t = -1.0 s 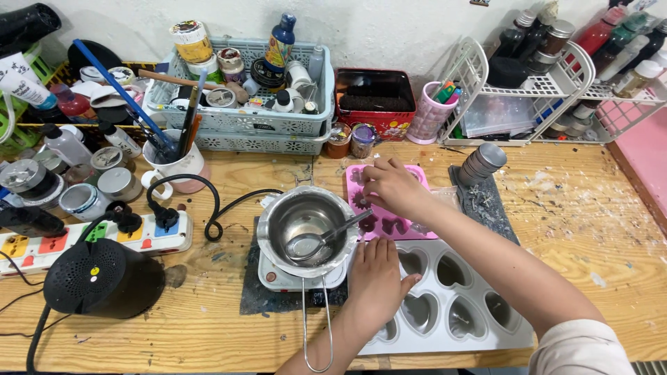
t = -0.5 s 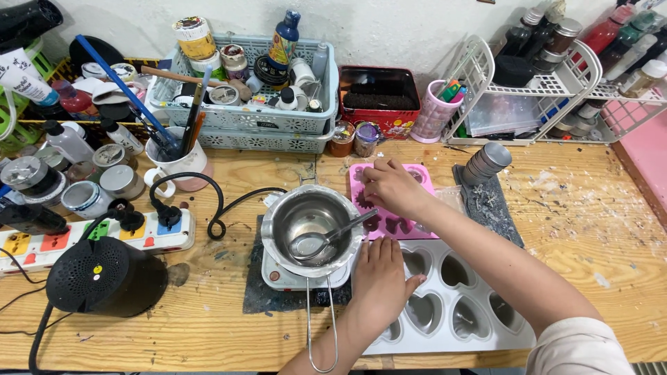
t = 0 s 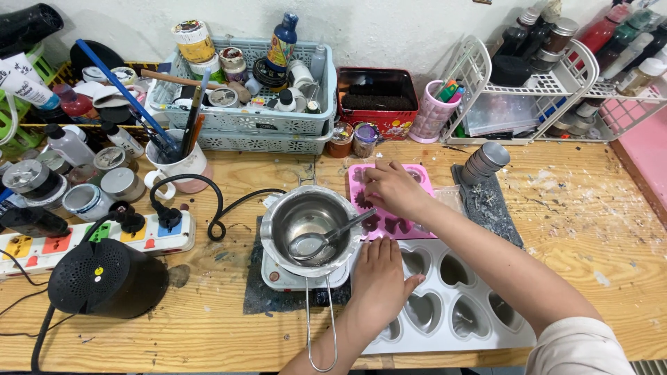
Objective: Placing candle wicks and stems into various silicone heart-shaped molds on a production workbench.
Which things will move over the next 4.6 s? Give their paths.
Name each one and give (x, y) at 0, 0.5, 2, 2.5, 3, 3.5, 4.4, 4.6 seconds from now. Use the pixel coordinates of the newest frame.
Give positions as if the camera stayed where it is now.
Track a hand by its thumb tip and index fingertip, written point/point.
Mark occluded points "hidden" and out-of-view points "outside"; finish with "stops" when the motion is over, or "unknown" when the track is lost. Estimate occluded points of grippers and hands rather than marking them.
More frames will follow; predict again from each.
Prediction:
short white candle wick: hidden hidden hidden (454, 176) (435, 221) (428, 216) (424, 220) (422, 226)
right hand: (371, 203)/(370, 200) (371, 203)/(371, 200) (376, 203)/(370, 197) (458, 182)/(456, 173) (447, 229)/(442, 220) (435, 221)/(431, 213) (431, 224)/(427, 218) (449, 224)/(444, 213)

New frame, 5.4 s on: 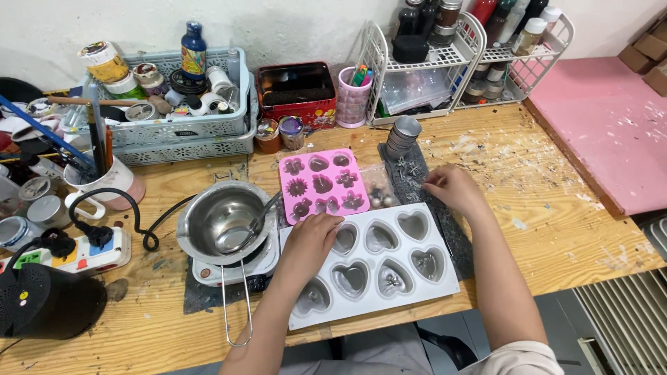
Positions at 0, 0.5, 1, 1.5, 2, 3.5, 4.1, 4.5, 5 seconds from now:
metal tweezers: hidden hidden (434, 268) (368, 275) (320, 242) (313, 237) (310, 241) (314, 235) (325, 233)
short candle wick with metal base: hidden hidden hidden (313, 295) (303, 251) (299, 247) (302, 250) (299, 248) (304, 256)
left hand: (335, 231)/(339, 221) (335, 229)/(339, 218) (311, 303)/(315, 287) (307, 312)/(303, 294) (326, 297)/(311, 266) (327, 297)/(312, 265) (327, 295)/(312, 265) (327, 297)/(311, 266) (328, 301)/(311, 269)
right hand: (425, 188)/(426, 183) (446, 229)/(449, 228) (444, 281)/(434, 260) (370, 282)/(365, 267) (347, 241)/(327, 232) (338, 240)/(323, 231) (339, 243)/(321, 234) (338, 234)/(324, 227) (343, 234)/(338, 227)

